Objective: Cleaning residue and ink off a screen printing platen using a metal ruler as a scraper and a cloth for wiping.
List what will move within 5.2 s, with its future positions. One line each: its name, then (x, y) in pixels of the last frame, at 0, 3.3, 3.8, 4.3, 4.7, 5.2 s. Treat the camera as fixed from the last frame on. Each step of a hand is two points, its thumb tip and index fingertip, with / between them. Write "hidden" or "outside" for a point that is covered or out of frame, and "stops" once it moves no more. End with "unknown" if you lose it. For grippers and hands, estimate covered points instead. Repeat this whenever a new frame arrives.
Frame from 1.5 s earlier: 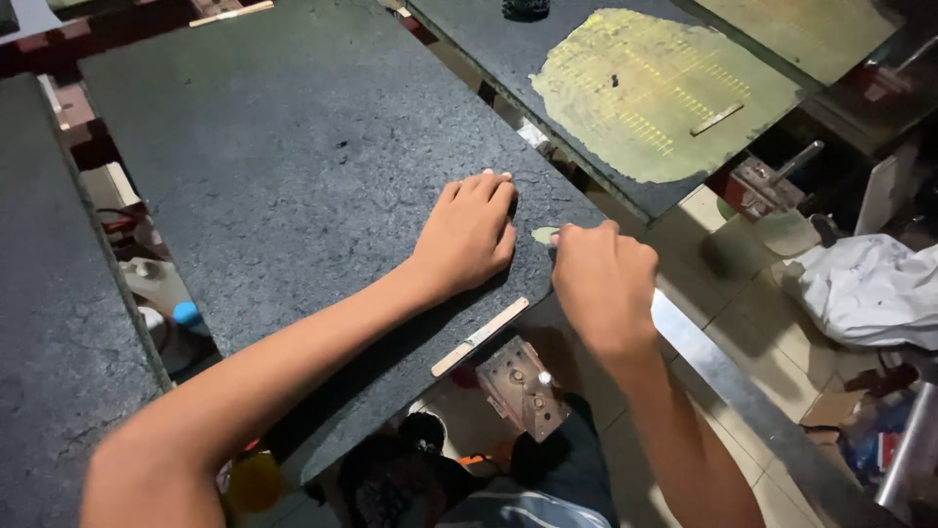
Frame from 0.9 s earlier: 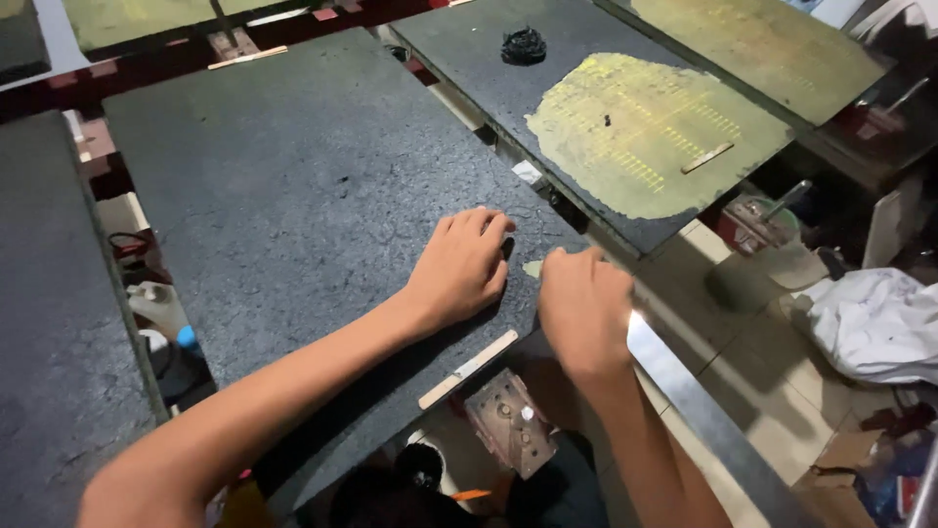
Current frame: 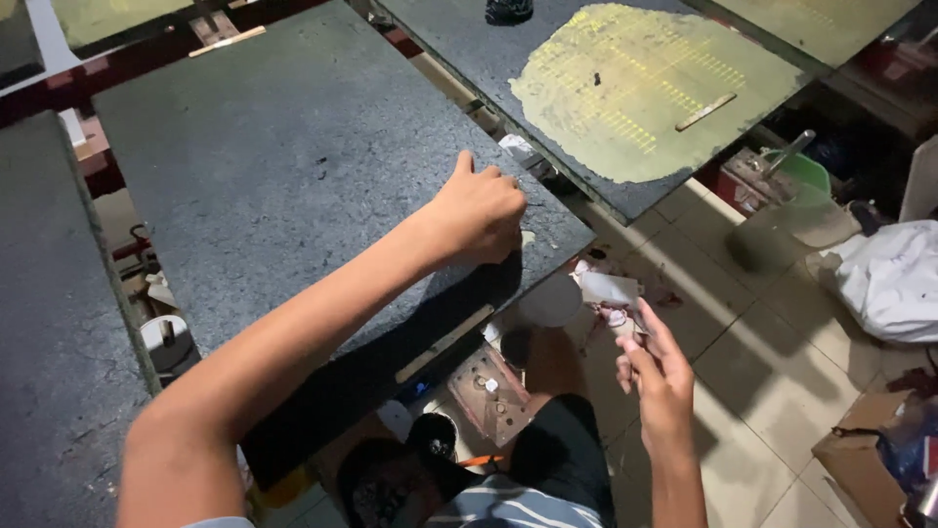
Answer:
long metal ruler: (655, 359) (699, 295) (639, 309) (683, 353) (665, 350) (726, 356)
left hand: (506, 231)/(484, 229) (520, 231)/(507, 223) (510, 232)/(522, 238) (520, 226)/(500, 226) (523, 224)/(508, 220) (532, 237)/(519, 222)
right hand: (628, 342)/(644, 302) (692, 330)/(655, 394) (670, 318)/(665, 276) (705, 351)/(672, 320) (642, 360)/(621, 318) (690, 353)/(641, 310)

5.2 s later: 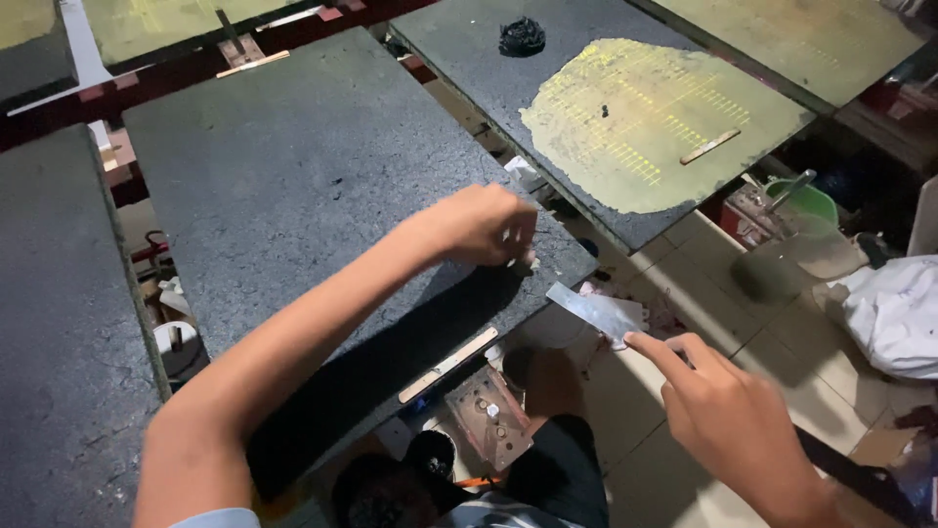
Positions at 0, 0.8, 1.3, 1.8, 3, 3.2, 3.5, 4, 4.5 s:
long metal ruler: (718, 389) (713, 398) (699, 399) (682, 393) (663, 396) (661, 392) (655, 396) (660, 407) (691, 401)
left hand: (532, 262)/(519, 247) (510, 251)/(507, 244) (526, 240)/(520, 232) (529, 259)/(544, 239) (537, 261)/(540, 259) (538, 254)/(530, 253) (531, 252)/(531, 252) (538, 254)/(539, 240) (519, 228)/(535, 218)
right hand: (683, 384)/(635, 338) (682, 402)/(642, 352) (653, 384)/(608, 326) (650, 390)/(608, 333) (637, 396)/(612, 345) (636, 396)/(612, 345) (637, 398)/(611, 348) (640, 400)/(613, 351) (642, 382)/(621, 339)

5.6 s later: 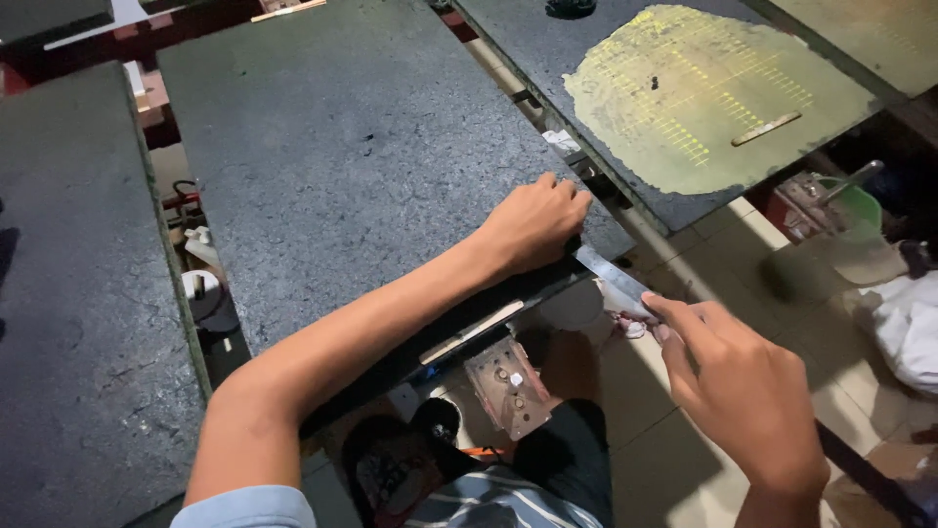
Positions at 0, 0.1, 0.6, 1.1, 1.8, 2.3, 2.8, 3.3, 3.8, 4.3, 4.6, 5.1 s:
long metal ruler: (747, 384) (747, 385) (751, 396) (727, 396) (727, 394) (726, 408) (717, 408) (752, 387) (749, 356) (751, 363) (780, 336) (763, 339)
left hand: (568, 216)/(571, 208) (562, 218)/(571, 208) (579, 245)/(575, 234) (584, 232)/(574, 206) (586, 231)/(572, 217) (577, 230)/(567, 222) (565, 211)/(571, 210) (577, 230)/(571, 221) (579, 217)/(562, 210) (581, 214)/(557, 207) (575, 205)/(547, 205) (561, 176)/(540, 213)
right hand: (668, 336)/(650, 303) (675, 342)/(655, 307) (711, 371)/(689, 333) (693, 378)/(673, 339) (693, 383)/(673, 342) (697, 399)/(681, 365) (685, 396)/(668, 357) (645, 326)/(625, 296) (619, 286)/(603, 259) (618, 292)/(608, 259) (616, 276)/(609, 247) (592, 275)/(595, 256)

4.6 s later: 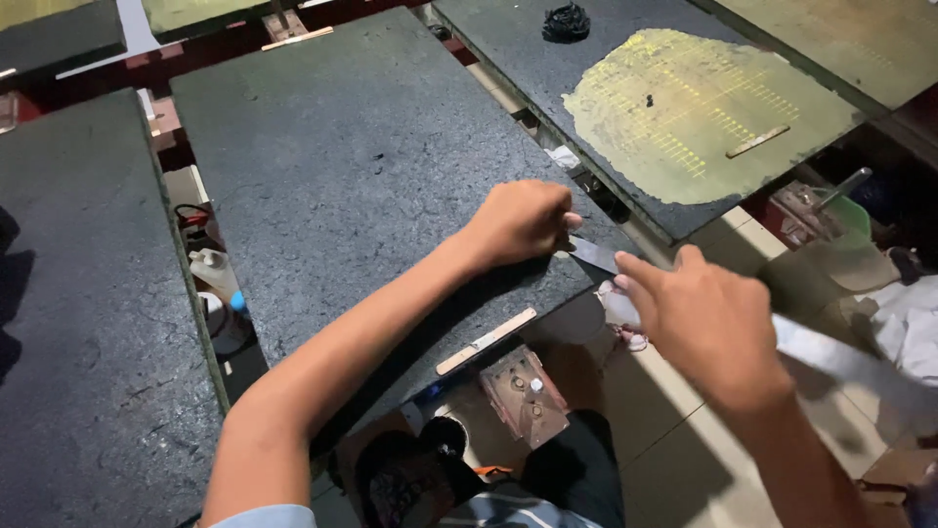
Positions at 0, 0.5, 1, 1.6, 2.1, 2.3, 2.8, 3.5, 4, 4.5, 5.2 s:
long metal ruler: (784, 337) (769, 340) (770, 363) (762, 341) (745, 335) (740, 335) (726, 331) (680, 341) (703, 323) (678, 339) (698, 341)
left hand: (579, 217)/(551, 219) (566, 189)/(546, 225) (563, 234)/(555, 217) (552, 246)/(566, 206) (527, 186)/(529, 176) (541, 189)/(530, 191) (533, 194)/(512, 184) (535, 173)/(541, 155) (522, 174)/(528, 162) (537, 179)/(522, 175) (530, 176)/(516, 180)
right hand: (622, 284)/(614, 257) (599, 283)/(601, 266) (648, 318)/(640, 294) (606, 274)/(611, 272) (604, 274)/(610, 272) (588, 259)/(600, 254) (568, 257)/(571, 248) (551, 239)/(558, 224) (566, 248)/(568, 237) (554, 242)/(564, 235) (557, 250)/(564, 240)

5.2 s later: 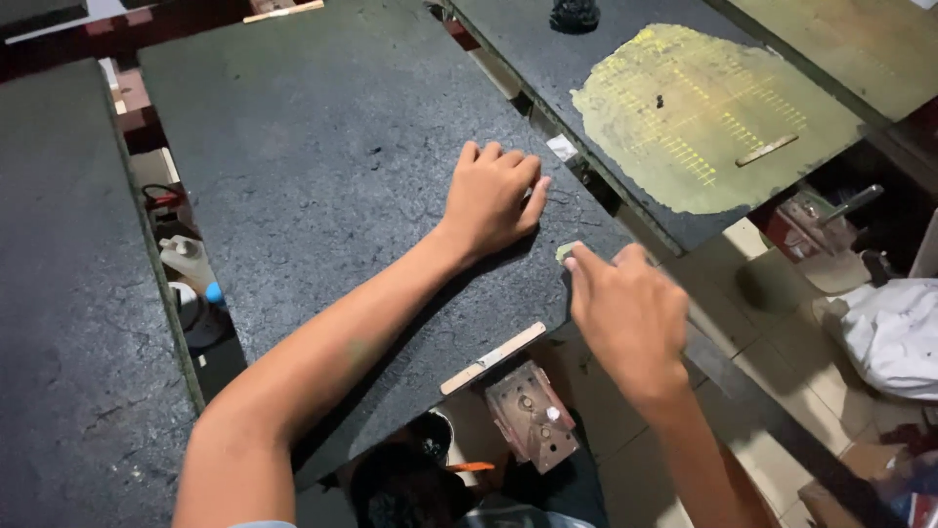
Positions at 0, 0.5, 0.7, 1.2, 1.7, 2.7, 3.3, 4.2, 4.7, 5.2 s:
long metal ruler: (718, 370) (678, 363) (674, 364) (726, 366) (685, 353) (718, 367) (674, 352) (679, 370) (678, 364) (723, 344)
left hand: (542, 183)/(526, 187) (541, 184)/(529, 185) (544, 181)/(530, 183) (538, 166)/(523, 173) (537, 177)/(531, 187) (545, 188)/(536, 176) (545, 195)/(544, 180) (548, 199)/(550, 189) (547, 197)/(548, 186) (541, 185)/(539, 170)
right hand: (570, 266)/(576, 254) (560, 254)/(568, 241) (560, 253)/(567, 240) (588, 254)/(590, 237) (566, 252)/(574, 240) (582, 272)/(587, 256) (563, 251)/(572, 248) (566, 247)/(568, 236) (560, 246)/(559, 231) (596, 259)/(589, 238)

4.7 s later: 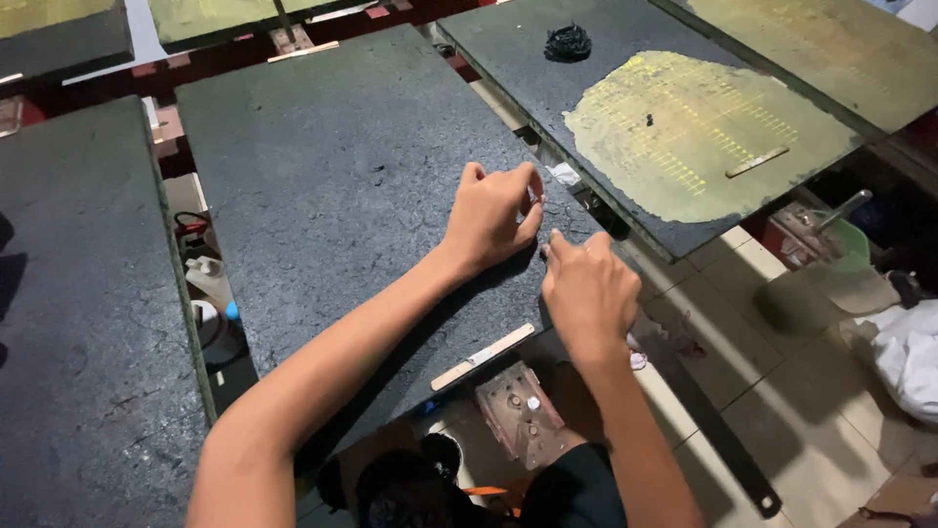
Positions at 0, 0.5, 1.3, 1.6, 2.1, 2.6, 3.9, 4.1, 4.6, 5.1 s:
long metal ruler: (667, 367) (706, 343) (693, 345) (684, 340) (680, 343) (693, 319) (675, 336) (674, 334) (738, 334) (706, 341)
left hand: (536, 208)/(535, 196) (529, 197)/(526, 182) (523, 199)/(522, 180) (523, 196)/(522, 176) (526, 196)/(523, 175) (526, 198)/(527, 176) (518, 201)/(527, 177) (523, 196)/(531, 176) (519, 198)/(524, 174) (521, 201)/(523, 177)
right hand: (549, 253)/(549, 240) (582, 264)/(576, 245) (555, 258)/(551, 249) (554, 256)/(552, 246) (552, 252)/(549, 244) (559, 239)/(550, 231) (554, 250)/(551, 241) (552, 247)/(549, 238) (571, 256)/(569, 241) (554, 256)/(562, 252)

